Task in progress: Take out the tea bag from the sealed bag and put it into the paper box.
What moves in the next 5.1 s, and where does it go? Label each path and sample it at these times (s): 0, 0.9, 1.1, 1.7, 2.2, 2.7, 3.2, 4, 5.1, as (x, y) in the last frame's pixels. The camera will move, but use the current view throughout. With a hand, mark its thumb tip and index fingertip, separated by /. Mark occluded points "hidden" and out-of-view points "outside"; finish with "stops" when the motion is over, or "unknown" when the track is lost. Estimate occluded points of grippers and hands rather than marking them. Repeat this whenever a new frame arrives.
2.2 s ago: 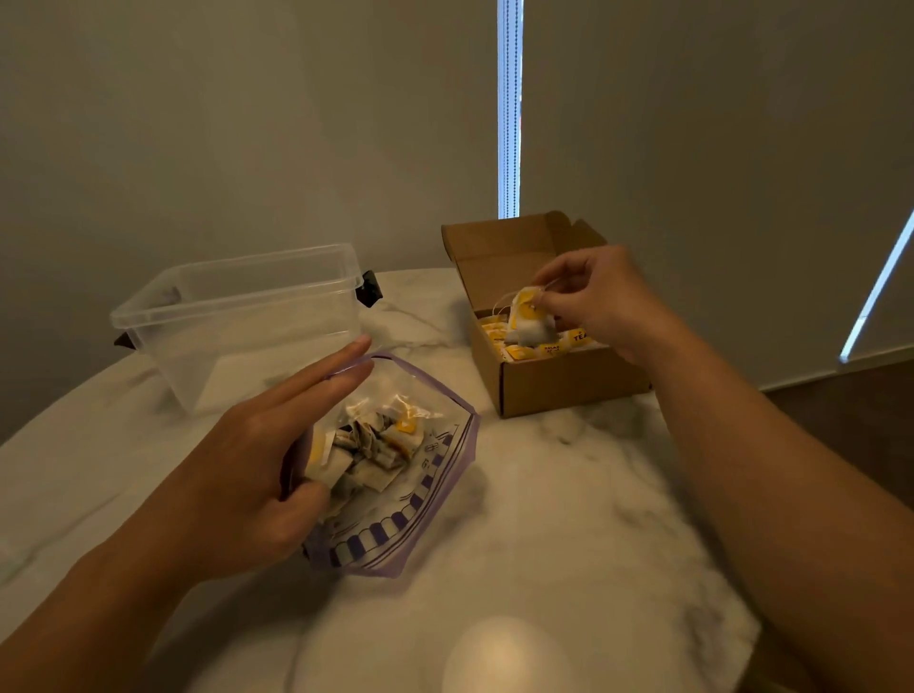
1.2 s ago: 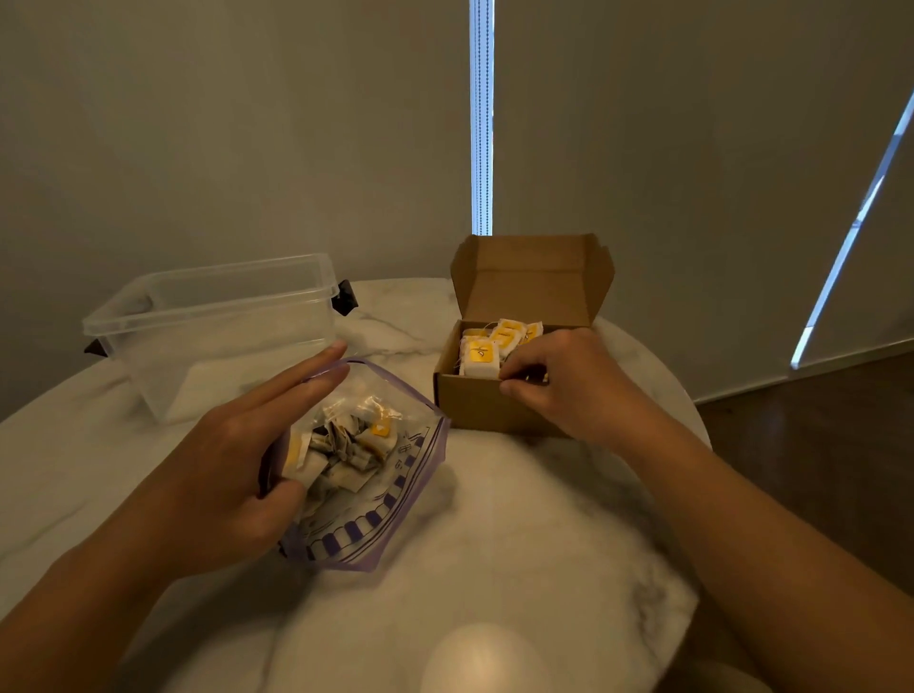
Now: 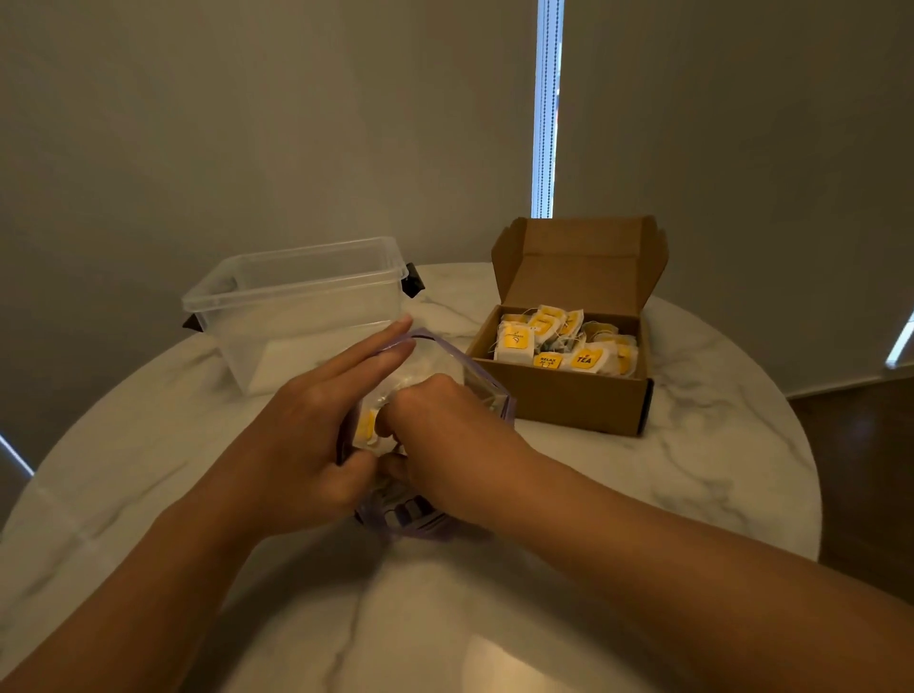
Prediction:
purple-rimmed zip bag: (424, 421) (415, 436) (420, 440) (430, 443) (428, 440) (422, 422) (418, 424) (418, 436) (425, 440)
tea bag with yellow tag: hidden (430, 447) (456, 434) (542, 308) (513, 342) stops
tea bag with yellow tag: hidden hidden hidden hidden hidden hidden hidden (465, 451) (555, 343)
left hand: (370, 443)/(421, 339) (369, 446)/(416, 343) (372, 445)/(417, 343) (373, 458)/(433, 355) (370, 458)/(428, 358) (371, 443)/(418, 339) (368, 444)/(418, 342) (375, 443)/(415, 337) (368, 448)/(416, 346)
right hand: (376, 448)/(372, 416) (450, 435)/(439, 424) (496, 422)/(484, 409) (560, 288)/(553, 283) (532, 305)/(529, 303) (391, 456)/(383, 441) (361, 442)/(356, 433) (496, 424)/(494, 427) (564, 316)/(562, 318)

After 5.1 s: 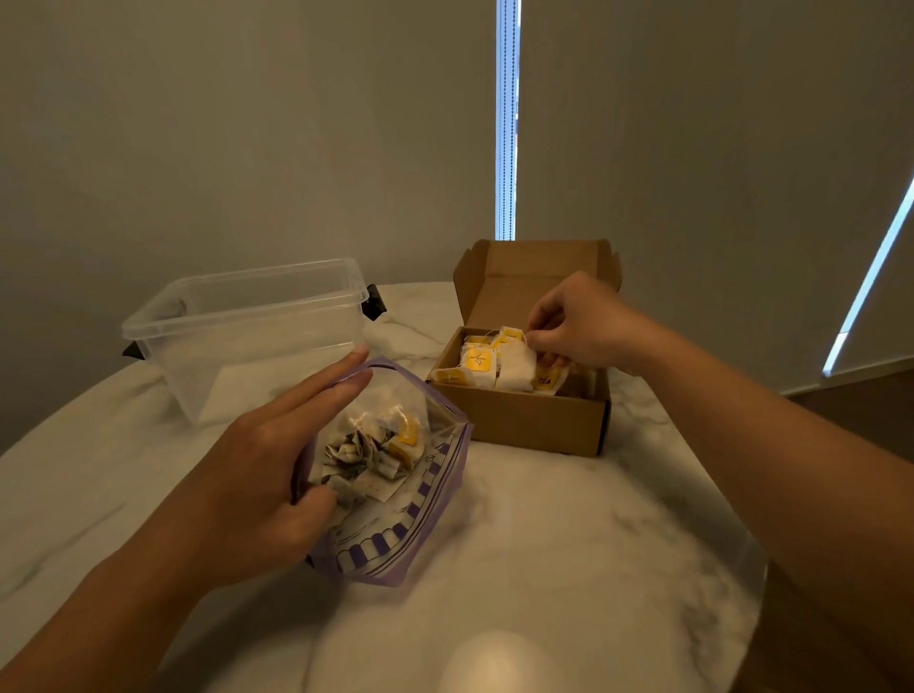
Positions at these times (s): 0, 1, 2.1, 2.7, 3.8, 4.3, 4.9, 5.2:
purple-rimmed zip bag: (383, 472) (408, 428) (401, 444) (416, 444) (412, 426) (405, 431) stops
tea bag with yellow tag: hidden hidden (426, 426) (551, 329) (556, 382) stops
left hand: (323, 483)/(373, 374) (374, 446)/(407, 340) (360, 449)/(395, 341) (363, 457)/(401, 352) (362, 450)/(396, 341) (361, 450)/(396, 342) (367, 453)/(397, 347) (364, 457)/(397, 352)
right hand: (524, 338)/(522, 340) (383, 433)/(386, 420) (439, 406)/(433, 407) (567, 316)/(566, 318) (375, 433)/(372, 422) (382, 428)/(385, 432) (406, 444)/(402, 431) (413, 467)/(390, 447)

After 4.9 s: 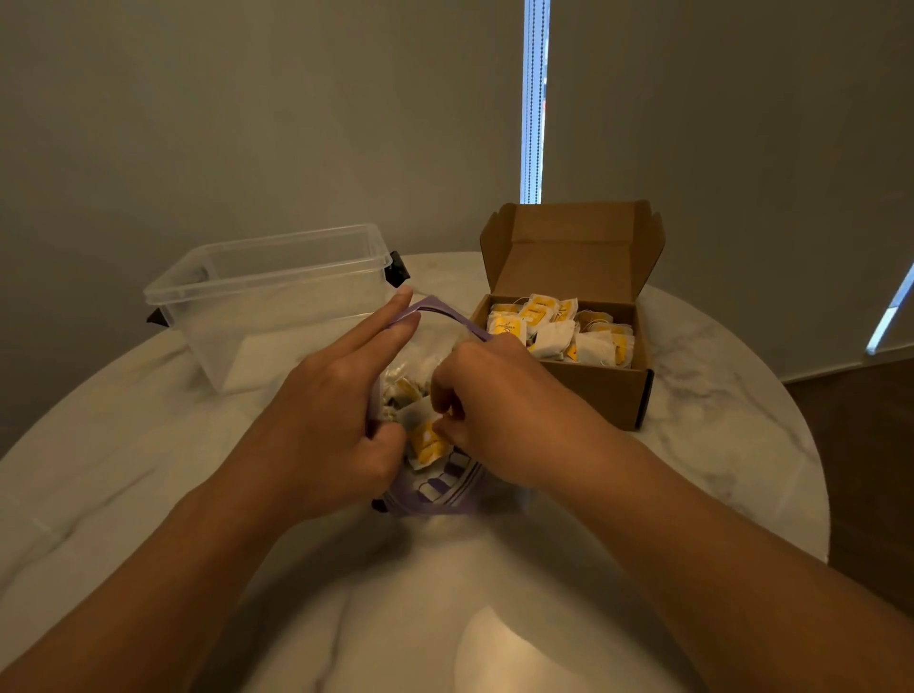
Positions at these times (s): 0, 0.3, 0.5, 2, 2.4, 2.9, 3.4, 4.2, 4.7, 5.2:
tea bag with yellow tag: hidden hidden hidden hidden hidden hidden hidden hidden (415, 426) (578, 343)
right hand: (434, 413)/(430, 400) (440, 436)/(416, 416) (435, 421)/(418, 418) (596, 325)/(580, 310) (600, 298)/(587, 276) (440, 421)/(428, 406) (438, 420)/(424, 401) (428, 424)/(421, 407) (413, 421)/(426, 415) (579, 347)/(580, 309)

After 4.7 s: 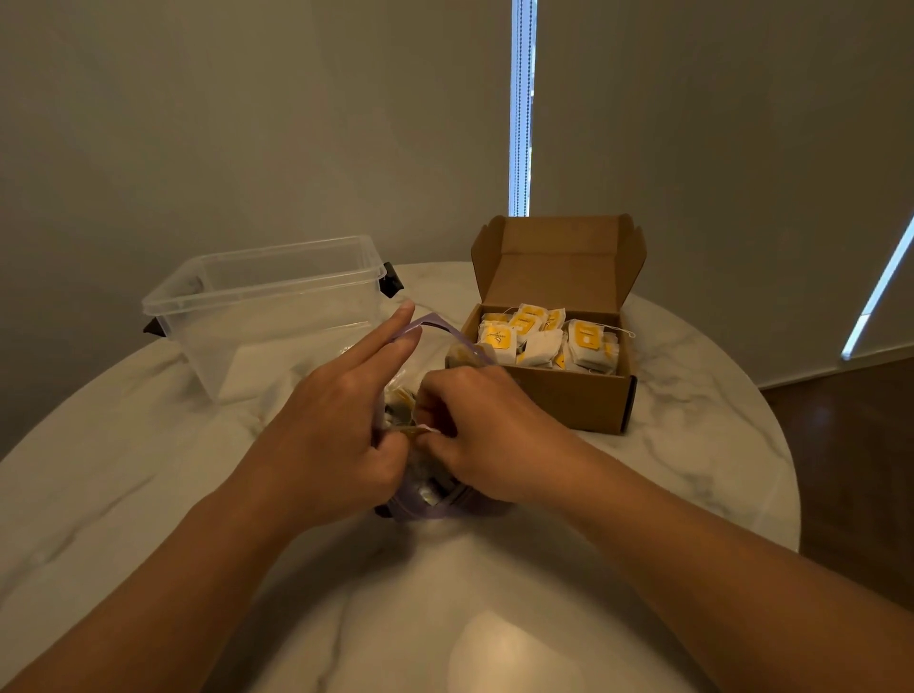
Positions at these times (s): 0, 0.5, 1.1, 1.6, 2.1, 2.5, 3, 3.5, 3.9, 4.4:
purple-rimmed zip bag: (428, 414) (438, 417) (442, 420) (443, 420) (437, 415) (430, 413) (432, 412) (420, 409) (409, 418) (405, 422)
tea bag with yellow tag: (414, 432) (566, 356) (594, 341) stops
tea bag with yellow tag: hidden hidden hidden hidden hidden hidden hidden (413, 420) (428, 392) (511, 286)
left hand: (399, 429)/(427, 321) (401, 426)/(424, 320) (397, 430)/(424, 328) (397, 429)/(425, 325) (405, 427)/(432, 318) (401, 426)/(429, 318) (399, 427)/(429, 318) (383, 428)/(415, 319) (358, 431)/(399, 321) (351, 441)/(400, 331)
right hand: (409, 428)/(421, 422) (567, 356)/(567, 320) (587, 342)/(576, 318) (600, 308)/(595, 290) (427, 433)/(411, 406) (422, 422)/(419, 399) (399, 408)/(402, 393) (413, 400)/(399, 387) (447, 387)/(430, 363) (521, 288)/(524, 259)

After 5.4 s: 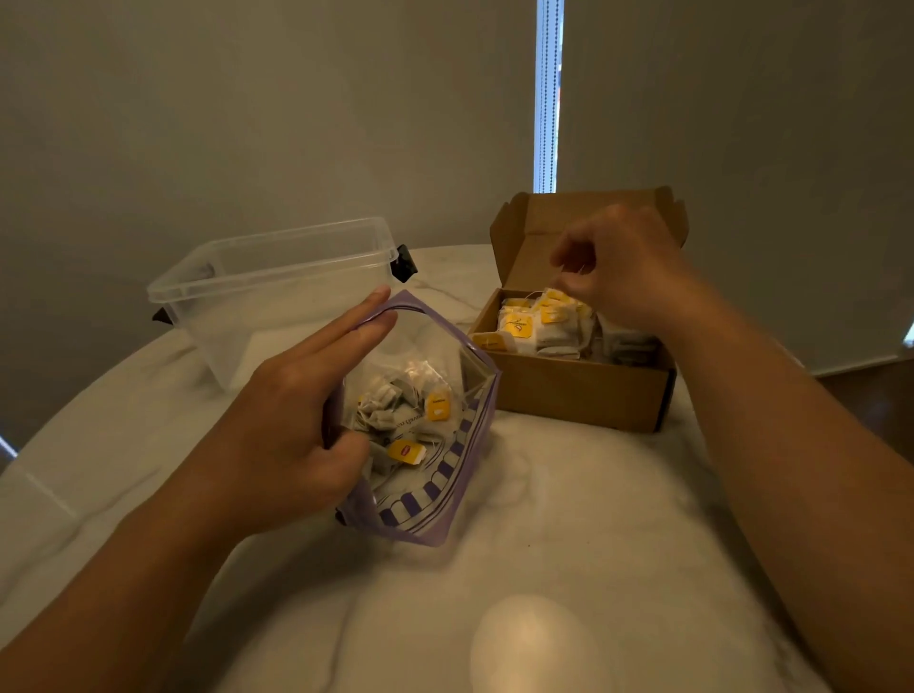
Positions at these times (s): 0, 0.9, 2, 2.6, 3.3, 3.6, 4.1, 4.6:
purple-rimmed zip bag: (414, 421) (430, 408) (421, 413) (437, 418) (439, 419) (446, 423) (425, 423) (415, 428)
tea bag with yellow tag: hidden hidden hidden hidden (473, 432) (579, 312) (557, 310) (557, 310)
left hand: (363, 437)/(404, 321) (394, 421)/(421, 300) (390, 421)/(421, 301) (395, 439)/(440, 321) (402, 437)/(439, 316) (394, 438)/(434, 312) (387, 426)/(402, 327) (379, 458)/(437, 334)
right hand: (552, 277)/(550, 261) (423, 433)/(402, 410) (433, 436)/(401, 427) (459, 437)/(433, 398) (499, 407)/(486, 393) (597, 292)/(587, 274) (561, 260)/(555, 247) (417, 451)/(391, 452)

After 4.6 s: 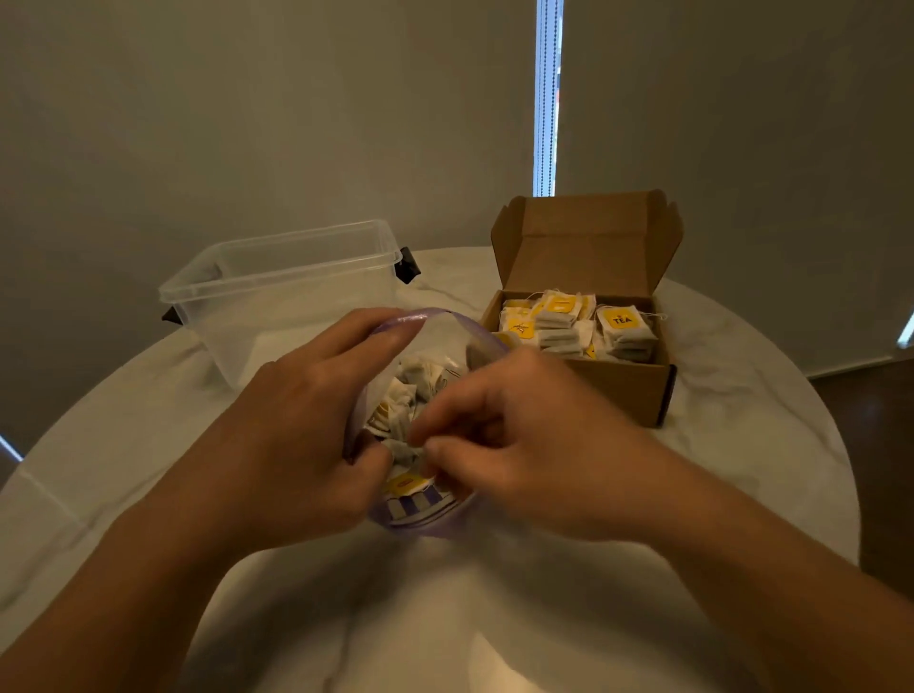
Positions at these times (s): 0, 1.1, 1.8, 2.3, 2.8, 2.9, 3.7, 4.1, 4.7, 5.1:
purple-rimmed zip bag: (421, 421) (442, 428) (444, 427) (444, 428) (422, 436) (422, 436) (446, 440) (449, 439) (448, 440) (440, 438)
tea bag with yellow tag: hidden hidden hidden hidden (409, 482) (417, 480) (591, 294) (599, 314) (591, 335) (591, 335)
left hand: (387, 451)/(442, 332) (380, 468)/(461, 369) (386, 460)/(466, 351) (380, 464)/(460, 360) (380, 463)/(451, 358) (379, 462)/(451, 356) (383, 460)/(444, 344) stops
right hand: (424, 444)/(399, 444) (413, 492)/(379, 467) (381, 476)/(377, 461) (380, 488)/(367, 463) (412, 460)/(377, 443) (428, 454)/(385, 440) (620, 286)/(601, 272) (604, 310)/(597, 289) (573, 379)/(568, 364) (450, 513)/(435, 509)

